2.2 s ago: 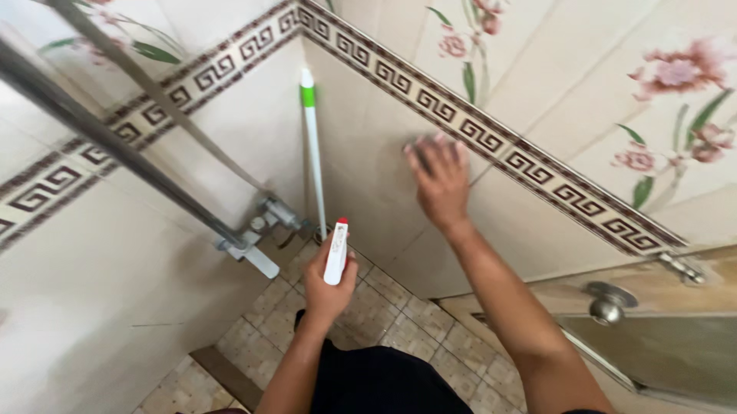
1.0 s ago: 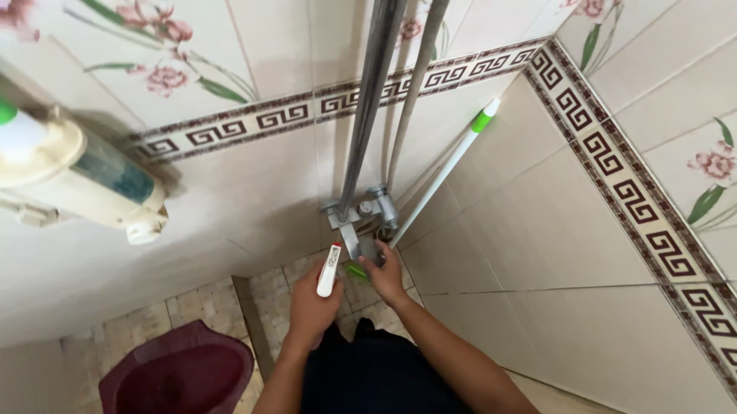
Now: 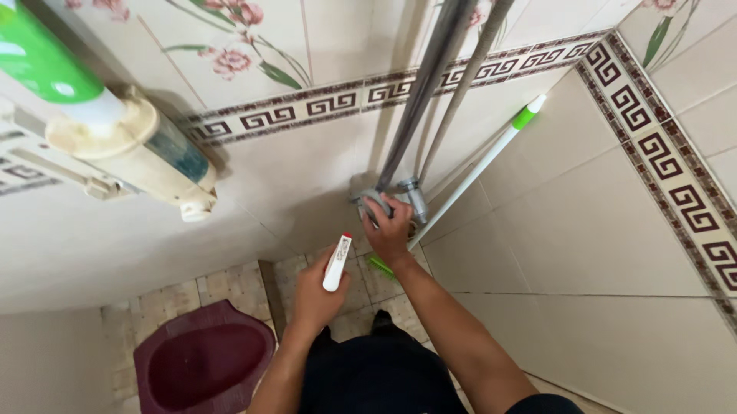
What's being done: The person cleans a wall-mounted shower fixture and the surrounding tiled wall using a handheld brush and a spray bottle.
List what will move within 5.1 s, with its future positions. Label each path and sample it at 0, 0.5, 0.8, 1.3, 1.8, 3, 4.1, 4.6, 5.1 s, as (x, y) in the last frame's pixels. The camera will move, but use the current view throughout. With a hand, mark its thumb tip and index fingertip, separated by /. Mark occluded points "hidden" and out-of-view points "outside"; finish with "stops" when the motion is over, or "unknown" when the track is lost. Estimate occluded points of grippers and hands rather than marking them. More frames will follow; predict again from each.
spray bottle with white head and red nozzle: (336, 265) (321, 246) (313, 241) (317, 235) (322, 230) (334, 236) (346, 244) (350, 244) (361, 245)
gray handheld scrub brush: (374, 206) (388, 184) (377, 197) (415, 170) (393, 201) (385, 225) (402, 230) (399, 235) (405, 239)
left hand: (345, 274)/(338, 244) (327, 258)/(326, 225) (322, 251)/(320, 220) (324, 247)/(325, 218) (329, 244)/(334, 217) (342, 246)/(344, 219) (350, 254)/(355, 227) (354, 254)/(357, 227) (369, 254)/(366, 229)
right hand: (367, 214)/(367, 200) (374, 187)/(397, 183) (361, 197)/(389, 194) (416, 170)/(445, 160) (394, 194)/(402, 192) (377, 245)/(381, 221) (405, 219)/(411, 218) (392, 240)/(410, 223) (397, 246)/(406, 227)

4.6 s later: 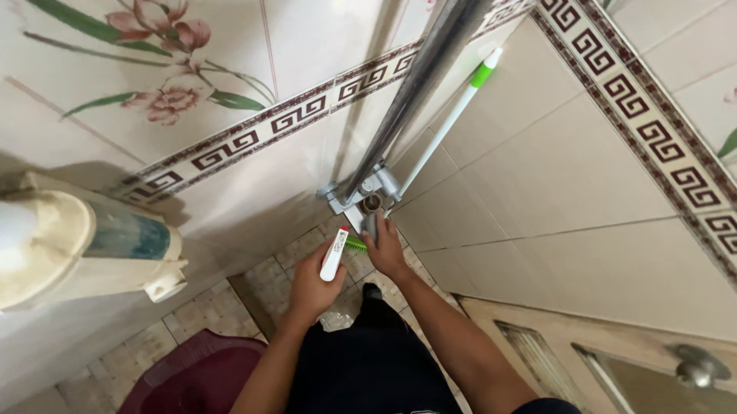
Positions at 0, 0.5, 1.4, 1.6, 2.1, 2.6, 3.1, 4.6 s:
spray bottle with white head and red nozzle: (334, 256) (342, 252) (334, 260) (333, 256) (333, 255) (334, 252) (335, 250) (349, 260)
gray handheld scrub brush: (371, 227) (375, 228) (375, 216) (375, 218) (385, 226) (355, 221) (351, 212) (363, 196)
left hand: (341, 266)/(337, 237) (354, 259)/(343, 234) (346, 263)/(332, 245) (344, 260)/(332, 243) (346, 257)/(331, 241) (345, 256)/(329, 239) (345, 254)/(332, 236) (357, 266)/(347, 241)
right hand: (365, 234)/(378, 212) (370, 237)/(373, 216) (372, 219)/(374, 207) (370, 218)/(369, 206) (379, 229)/(377, 225) (346, 226)/(355, 211) (342, 216)/(351, 203) (353, 203)/(369, 178)

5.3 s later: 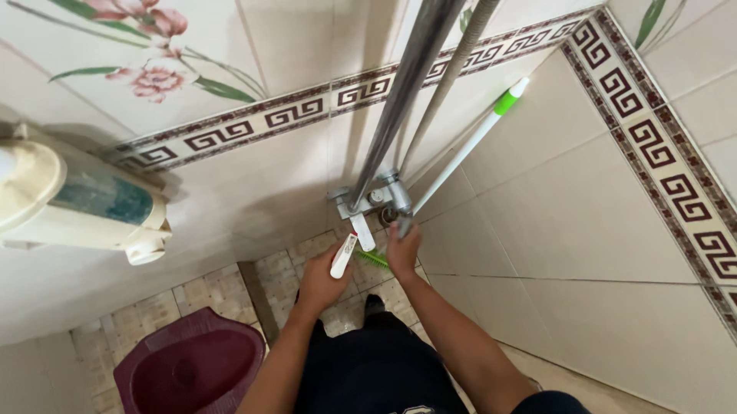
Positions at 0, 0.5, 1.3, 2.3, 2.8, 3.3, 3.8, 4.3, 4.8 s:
spray bottle with white head and red nozzle: (343, 258) (358, 247) (365, 247) (331, 238) (336, 240) (344, 239) (354, 241) (372, 250) (382, 250)
gray handheld scrub brush: (403, 227) (399, 236) (382, 194) (380, 180) (394, 180) (395, 196) (399, 211) (401, 195) (410, 204)
left hand: (348, 266)/(348, 237) (360, 259)/(364, 232) (368, 259)/(371, 237) (337, 249)/(333, 226) (340, 252)/(341, 225) (347, 250)/(351, 224) (360, 249)/(355, 223) (381, 260)/(372, 235) (391, 259)/(382, 235)
right hand: (393, 221)/(403, 220) (408, 212)/(400, 215) (373, 207)/(387, 180) (376, 187)/(384, 167) (384, 195)/(388, 172) (387, 215)/(387, 187) (395, 231)/(389, 202) (400, 191)/(408, 168) (410, 202)/(420, 182)

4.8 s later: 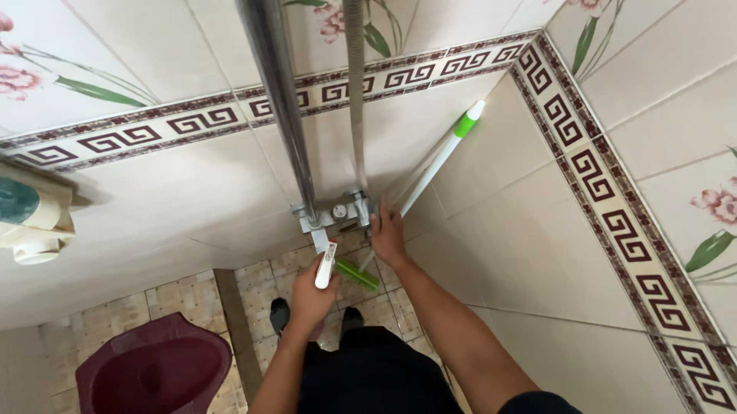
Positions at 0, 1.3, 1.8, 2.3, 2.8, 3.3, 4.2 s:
spray bottle with white head and red nozzle: (326, 267) (306, 256) (276, 264) (248, 275) (237, 273) (255, 272) (265, 272)
gray handheld scrub brush: (373, 219) (360, 219) (317, 254) (281, 225) (292, 234) (325, 233) (334, 284)
left hand: (335, 276)/(328, 251) (319, 264)/(313, 247) (285, 273)/(281, 261) (255, 286)/(251, 260) (243, 287)/(241, 258) (259, 284)/(261, 259) (271, 284)/(276, 265)
right hand: (372, 217)/(384, 196) (355, 236)/(355, 211) (316, 271)/(314, 239) (286, 245)/(269, 219) (290, 252)/(282, 224) (315, 244)/(324, 223) (347, 268)/(333, 273)

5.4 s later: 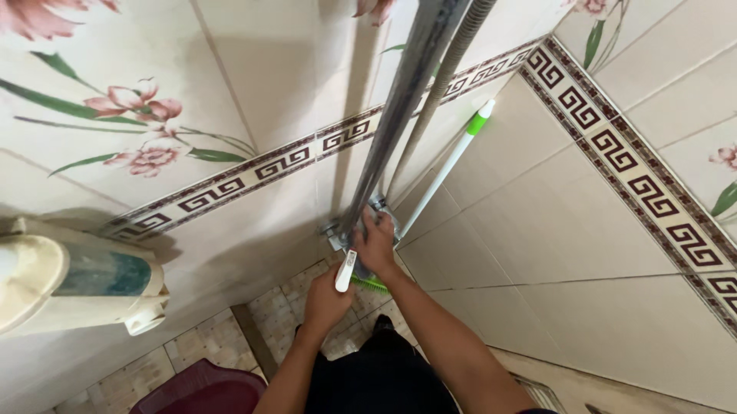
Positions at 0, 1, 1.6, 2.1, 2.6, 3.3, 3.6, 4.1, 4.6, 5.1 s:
spray bottle with white head and red nozzle: (344, 273) (321, 272) (314, 264) (306, 287) (272, 286) (276, 288) (277, 281) (259, 284) (249, 275) (250, 277)
gray handheld scrub brush: (364, 224) (359, 233) (368, 219) (363, 226) (325, 239) (341, 235) (342, 246) (380, 133) (341, 222) (392, 159)
left hand: (350, 283)/(348, 262) (331, 281)/(327, 263) (325, 274)/(321, 247) (315, 295)/(321, 262) (289, 294)/(287, 262) (289, 297)/(293, 262) (294, 288)/(295, 244) (279, 290)/(282, 241) (275, 277)/(276, 235) (279, 277)/(281, 239)
right hand: (355, 231)/(364, 205) (360, 232)/(369, 212) (370, 228)/(389, 201) (358, 236)/(389, 211) (321, 253)/(308, 239) (322, 244)/(331, 230) (317, 258)/(321, 243) (341, 150)/(371, 128) (321, 227)/(339, 217) (384, 177)/(435, 140)

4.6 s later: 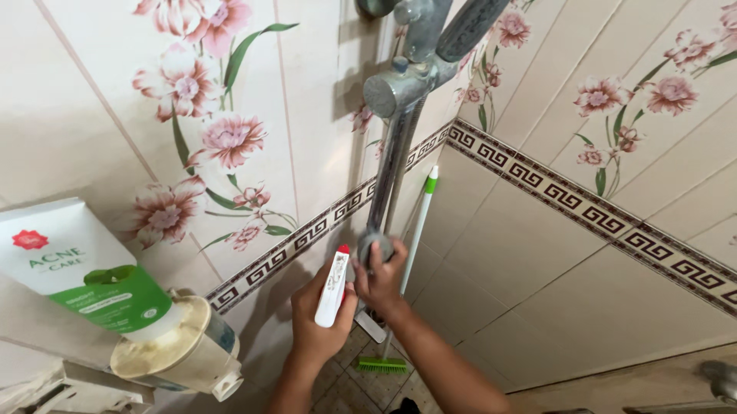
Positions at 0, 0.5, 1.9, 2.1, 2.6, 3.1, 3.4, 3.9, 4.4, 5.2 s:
spray bottle with white head and red nozzle: (332, 290) (333, 290) (342, 309) (352, 310) (366, 304) (363, 314) (358, 315) (335, 335) (353, 323) (420, 261)
gray handheld scrub brush: (374, 250) (403, 183) (387, 206) (376, 238) (386, 225) (379, 253) (368, 259) (360, 286) (376, 267) (416, 244)
left hand: (350, 286)/(343, 255) (353, 286)/(347, 257) (359, 310)/(350, 286) (370, 311)/(359, 286) (381, 300)/(368, 282) (378, 309)/(363, 293) (373, 312)/(359, 294) (352, 333)/(336, 312) (369, 326)/(362, 304) (434, 265)/(428, 242)
right hand: (357, 261)/(373, 242) (404, 194)/(426, 164) (395, 215)/(390, 187) (382, 227)/(371, 213) (398, 228)/(386, 206) (383, 262)/(381, 239) (365, 275)/(375, 263) (356, 301)/(362, 273) (375, 276)/(382, 258) (421, 248)/(413, 231)

